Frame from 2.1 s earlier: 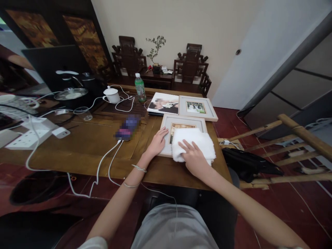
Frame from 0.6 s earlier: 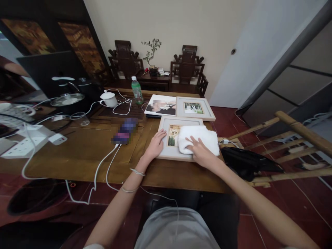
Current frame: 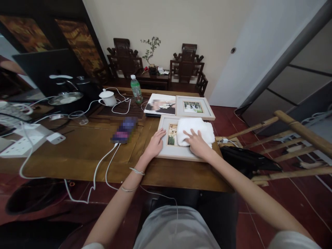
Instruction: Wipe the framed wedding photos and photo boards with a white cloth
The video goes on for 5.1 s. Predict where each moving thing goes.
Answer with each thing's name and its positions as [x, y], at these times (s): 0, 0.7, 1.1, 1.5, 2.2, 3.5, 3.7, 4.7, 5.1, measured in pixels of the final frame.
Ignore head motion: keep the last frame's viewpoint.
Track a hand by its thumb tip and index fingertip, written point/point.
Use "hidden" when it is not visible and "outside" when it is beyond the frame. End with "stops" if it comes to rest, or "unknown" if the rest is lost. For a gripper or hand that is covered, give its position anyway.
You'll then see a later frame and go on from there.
folded white cloth: [196, 131] [194, 119] [195, 142] [194, 134] [195, 122] [183, 144] [176, 147] [181, 146] [222, 154]
left hand: [160, 140]/[168, 133] [163, 138]/[167, 131] [164, 139]/[168, 131] [162, 138]/[168, 131] [164, 133]/[168, 127] [165, 127]/[169, 125] [166, 129]/[169, 127] [165, 132]/[170, 127] [165, 133]/[170, 129]
right hand: [194, 144]/[184, 141] [191, 131]/[183, 126] [195, 156]/[181, 153] [195, 150]/[182, 147] [191, 134]/[183, 130] [177, 156]/[170, 157] [169, 160]/[163, 160] [175, 160]/[167, 160] [216, 167]/[204, 163]

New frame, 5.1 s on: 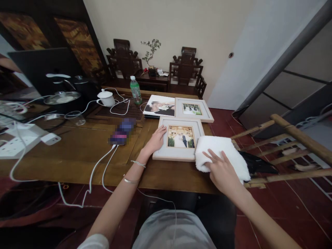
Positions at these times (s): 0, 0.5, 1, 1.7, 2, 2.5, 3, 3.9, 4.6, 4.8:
folded white cloth: [220, 156] [206, 127] [175, 117] [210, 130] [217, 147] [198, 119] [203, 153] [202, 141] [196, 120] [197, 127]
right hand: [215, 170]/[203, 166] [201, 133]/[193, 130] [169, 126]/[166, 126] [204, 139]/[199, 140] [216, 162]/[204, 161] [196, 129]/[189, 125] [205, 168]/[190, 164] [200, 153]/[190, 152] [192, 131]/[185, 126] [193, 139]/[185, 136]

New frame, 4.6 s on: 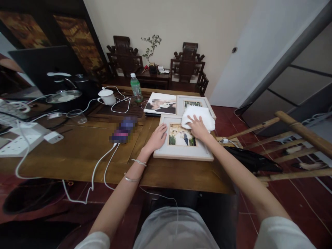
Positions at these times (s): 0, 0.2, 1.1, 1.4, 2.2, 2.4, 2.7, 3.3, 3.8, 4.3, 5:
folded white cloth: [198, 118] [199, 125] [193, 122] [193, 147] [188, 127] [190, 144] [182, 132] [181, 133] [184, 142] [218, 144] [217, 148]
right hand: [194, 129]/[187, 124] [195, 137]/[187, 134] [190, 136]/[181, 133] [195, 160]/[180, 163] [185, 139]/[176, 137] [191, 158]/[177, 160] [178, 146]/[169, 144] [177, 146]/[169, 146] [181, 156]/[172, 156] [214, 159]/[204, 160] [211, 161]/[201, 160]

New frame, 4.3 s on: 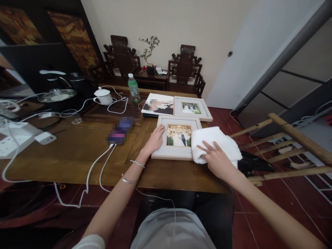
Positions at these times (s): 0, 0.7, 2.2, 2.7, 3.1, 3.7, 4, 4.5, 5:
folded white cloth: [214, 145] [214, 148] [205, 125] [213, 145] [206, 138] [182, 116] [206, 120] [214, 149] [198, 122]
right hand: [210, 160]/[200, 160] [207, 162]/[198, 161] [204, 134]/[194, 131] [213, 158]/[200, 155] [204, 149]/[193, 144] [177, 127]/[171, 126] [199, 124]/[194, 119] [217, 164]/[202, 163] [193, 131]/[188, 128]

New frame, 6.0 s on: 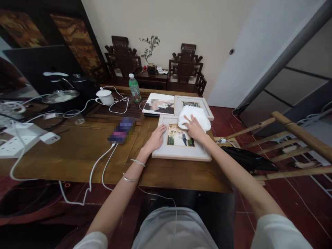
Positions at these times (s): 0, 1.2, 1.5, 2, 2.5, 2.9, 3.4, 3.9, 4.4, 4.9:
folded white cloth: [195, 118] [191, 125] [190, 148] [187, 117] [185, 146] [179, 124] [181, 141] [177, 145] [193, 148] [193, 147]
left hand: [161, 135]/[168, 128] [165, 133]/[168, 126] [165, 133]/[168, 126] [163, 133]/[168, 127] [164, 133]/[168, 126] [166, 129]/[167, 122] [166, 130]/[168, 126] stops
right hand: [192, 130]/[183, 125] [189, 136]/[179, 135] [191, 163]/[176, 162] [182, 128]/[175, 125] [184, 159]/[171, 160] [172, 134]/[166, 131] [176, 154]/[169, 154] [166, 157]/[163, 157] [186, 159]/[178, 160] [189, 162]/[178, 160]

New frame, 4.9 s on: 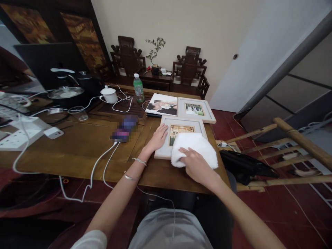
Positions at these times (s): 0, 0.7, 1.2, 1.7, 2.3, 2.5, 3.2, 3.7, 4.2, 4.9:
folded white cloth: [195, 149] [188, 148] [215, 142] [208, 127] [178, 115] [182, 116] [216, 143] [200, 125] [195, 148] [189, 142]
right hand: [190, 164]/[179, 161] [182, 162]/[173, 161] [211, 153]/[201, 152] [204, 135]/[196, 133] [172, 126]/[168, 126] [175, 125]/[172, 126] [217, 157]/[205, 158] [195, 135]/[187, 131] [196, 163]/[177, 161] [193, 155]/[179, 157]

